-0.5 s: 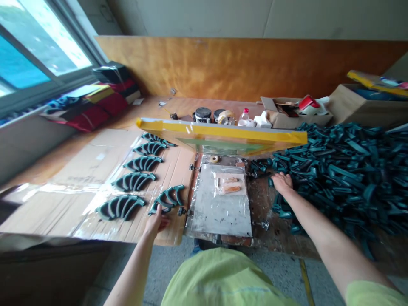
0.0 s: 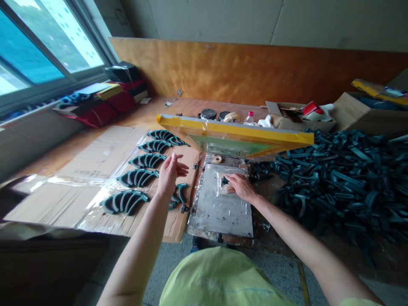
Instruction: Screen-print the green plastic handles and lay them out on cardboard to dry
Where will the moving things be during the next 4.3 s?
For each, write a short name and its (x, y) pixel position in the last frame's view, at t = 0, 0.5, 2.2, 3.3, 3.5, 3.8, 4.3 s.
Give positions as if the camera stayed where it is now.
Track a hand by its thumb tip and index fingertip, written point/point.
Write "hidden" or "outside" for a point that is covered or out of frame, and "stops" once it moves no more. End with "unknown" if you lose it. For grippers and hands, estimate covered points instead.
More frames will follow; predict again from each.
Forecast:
screen-printing frame with green mesh: (229, 139) (222, 184) (230, 146) (235, 141) stops
green plastic handle: (226, 181) hidden (230, 183) (154, 212) (153, 212) (152, 212) (150, 211)
green plastic handle: hidden hidden hidden (278, 183) (272, 176) (241, 182) (226, 185)
left hand: (175, 155)/(182, 158) (174, 167)/(185, 167) (175, 136)/(189, 145) (155, 212)/(168, 215) unknown

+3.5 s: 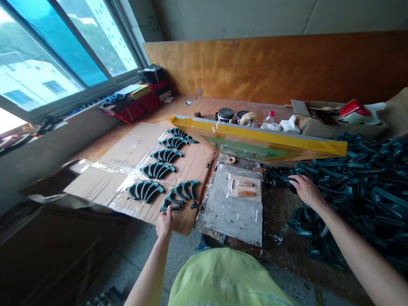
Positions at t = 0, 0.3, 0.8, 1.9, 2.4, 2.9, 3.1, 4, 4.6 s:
screen-printing frame with green mesh: (249, 143) (249, 143) (249, 143) (249, 143) (245, 144) (230, 183) (225, 199) (221, 195) (222, 196)
small squeegee: (247, 150) (247, 150) (247, 150) (247, 150) (247, 150) (247, 150) (247, 150) (245, 168) (246, 180)
nested bunch of green plastic handles: (187, 190) (186, 189) (184, 187) hidden hidden (196, 149) stops
green plastic handle: (167, 203) (166, 203) (164, 202) hidden hidden (184, 149) stops
green plastic handle: (291, 184) (254, 186) (238, 187) (234, 183) (234, 185) hidden hidden hidden hidden
right hand: (290, 181)/(287, 179) (250, 178)/(247, 180) (233, 183)/(231, 182) (243, 191)/(240, 188) (230, 192)/(231, 178) (274, 171)/(274, 164) (252, 166)/(252, 153) (248, 172)/(247, 171) (247, 185)/(245, 187)

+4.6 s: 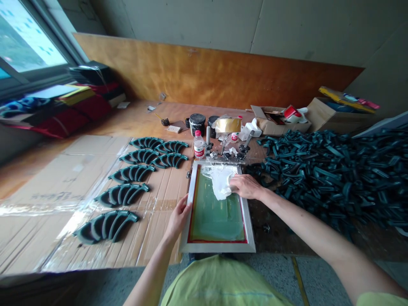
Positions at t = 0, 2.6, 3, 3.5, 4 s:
screen-printing frame with green mesh: (218, 207) (237, 202) (220, 209) (220, 209) (225, 209)
small squeegee: (232, 183) (226, 155) (224, 168) (227, 181) (226, 162)
left hand: (191, 203)/(189, 196) (175, 187)/(185, 186) (190, 209)/(186, 201) (190, 210)/(187, 203) (185, 201)/(184, 195)
right hand: (233, 188)/(231, 190) (241, 185)/(238, 185) (225, 173)/(223, 167) (231, 185)/(227, 187) (229, 163)/(225, 150)

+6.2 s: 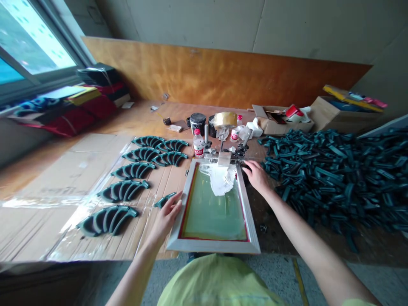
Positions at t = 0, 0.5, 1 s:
small squeegee: (224, 159) (223, 184) (224, 191)
right hand: (242, 169)/(241, 162) (231, 185)/(226, 187) (228, 190)/(223, 190)

